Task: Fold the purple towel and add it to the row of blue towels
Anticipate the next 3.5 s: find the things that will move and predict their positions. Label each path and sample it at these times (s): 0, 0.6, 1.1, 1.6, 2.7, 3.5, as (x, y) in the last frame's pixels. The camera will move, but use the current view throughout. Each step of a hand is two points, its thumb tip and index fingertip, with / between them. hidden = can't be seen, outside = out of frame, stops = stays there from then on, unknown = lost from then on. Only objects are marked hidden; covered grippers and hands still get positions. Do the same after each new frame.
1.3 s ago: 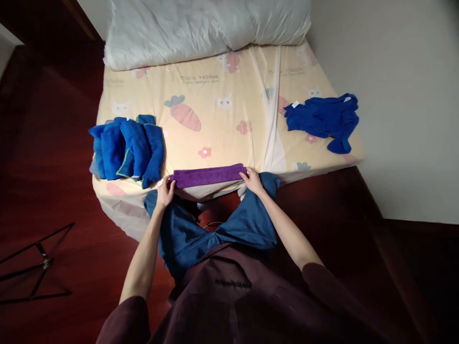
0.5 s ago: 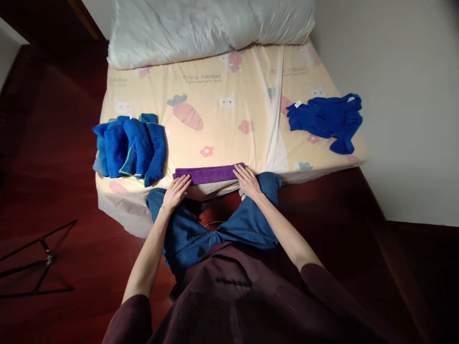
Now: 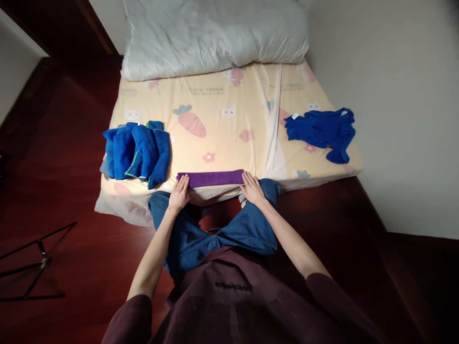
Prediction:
purple towel: (211, 178) (213, 179) (211, 178) (201, 161) (163, 140) (166, 143)
left hand: (187, 193)/(189, 177) (196, 181)/(195, 185) (194, 171)/(192, 172) (185, 144)/(183, 146) (156, 125)/(149, 123) (161, 125)/(140, 114)
right hand: (241, 186)/(241, 174) (223, 187)/(224, 172) (228, 183)/(225, 172) (223, 175)/(218, 166) (168, 167)/(170, 164) (167, 175)/(179, 154)

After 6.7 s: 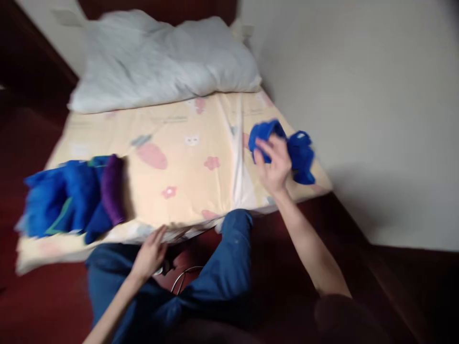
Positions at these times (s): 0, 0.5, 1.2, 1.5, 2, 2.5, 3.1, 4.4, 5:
long blue towel: (264, 137) (177, 226) (166, 241) (151, 255) (110, 295) (74, 322) (125, 225) (194, 190) (186, 147)
left hand: (164, 243)/(166, 228) (162, 293)/(173, 277) (122, 331)/(137, 314) outside outside outside outside (80, 158)/(78, 162) (88, 172)/(96, 169)
right hand: (258, 153)/(254, 142) (171, 291)/(160, 287) (170, 297)/(155, 302) (202, 246)/(190, 248) (221, 218)/(215, 212) (262, 188)/(259, 184) (323, 138)/(323, 137) (286, 143)/(286, 143) (277, 148)/(275, 145)

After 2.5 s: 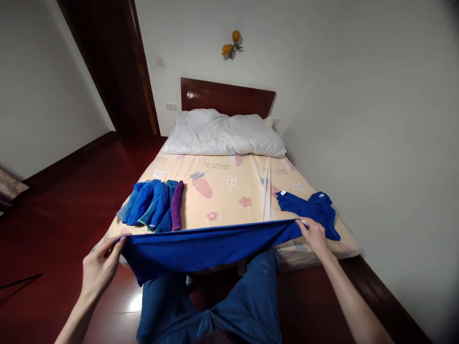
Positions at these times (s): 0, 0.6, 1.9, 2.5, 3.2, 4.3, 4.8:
long blue towel: (212, 246) (265, 200) (259, 206) (252, 182) (244, 212) (243, 209) (235, 214)
left hand: (126, 239)/(128, 239) (175, 169)/(170, 168) (196, 176)/(192, 178) (192, 184)/(189, 184) (188, 228)/(188, 231) (212, 196)/(205, 195) unknown
right hand: (298, 222)/(295, 220) (341, 194)/(341, 194) (315, 195)/(315, 195) (308, 198)/(305, 195) (300, 241)/(296, 241) (280, 204)/(280, 204) (280, 198)/(282, 198)

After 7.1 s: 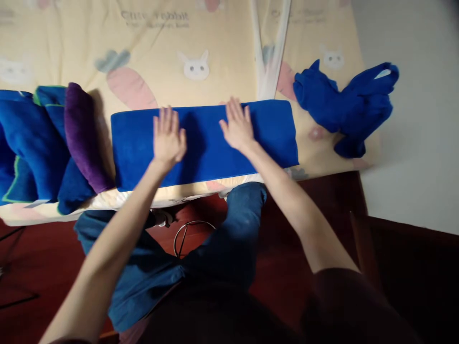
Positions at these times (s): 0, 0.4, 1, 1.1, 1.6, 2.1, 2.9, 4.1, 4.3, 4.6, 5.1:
purple towel: (82, 139) (82, 139) (82, 139) (82, 139) (82, 139) (82, 139) (77, 129) (90, 143) stops
left hand: (192, 132)/(183, 118) (205, 156)/(200, 139) (159, 170)/(144, 155) (156, 170)/(142, 155) (136, 166)/(121, 152) (149, 149)/(144, 133) (110, 138)/(109, 126) (152, 187)/(138, 168) (152, 212)/(136, 193) (128, 261)/(130, 246) (123, 267)/(129, 254)
right hand: (221, 122)/(224, 103) (205, 151)/(204, 134) (265, 151)/(272, 135) (275, 150)/(284, 136) (281, 151)/(290, 138) (280, 151)/(290, 137) (280, 150)/(289, 136) (284, 154)/(292, 140) (294, 160)/(302, 151) (277, 221)/(273, 206) (221, 209)/(224, 190)

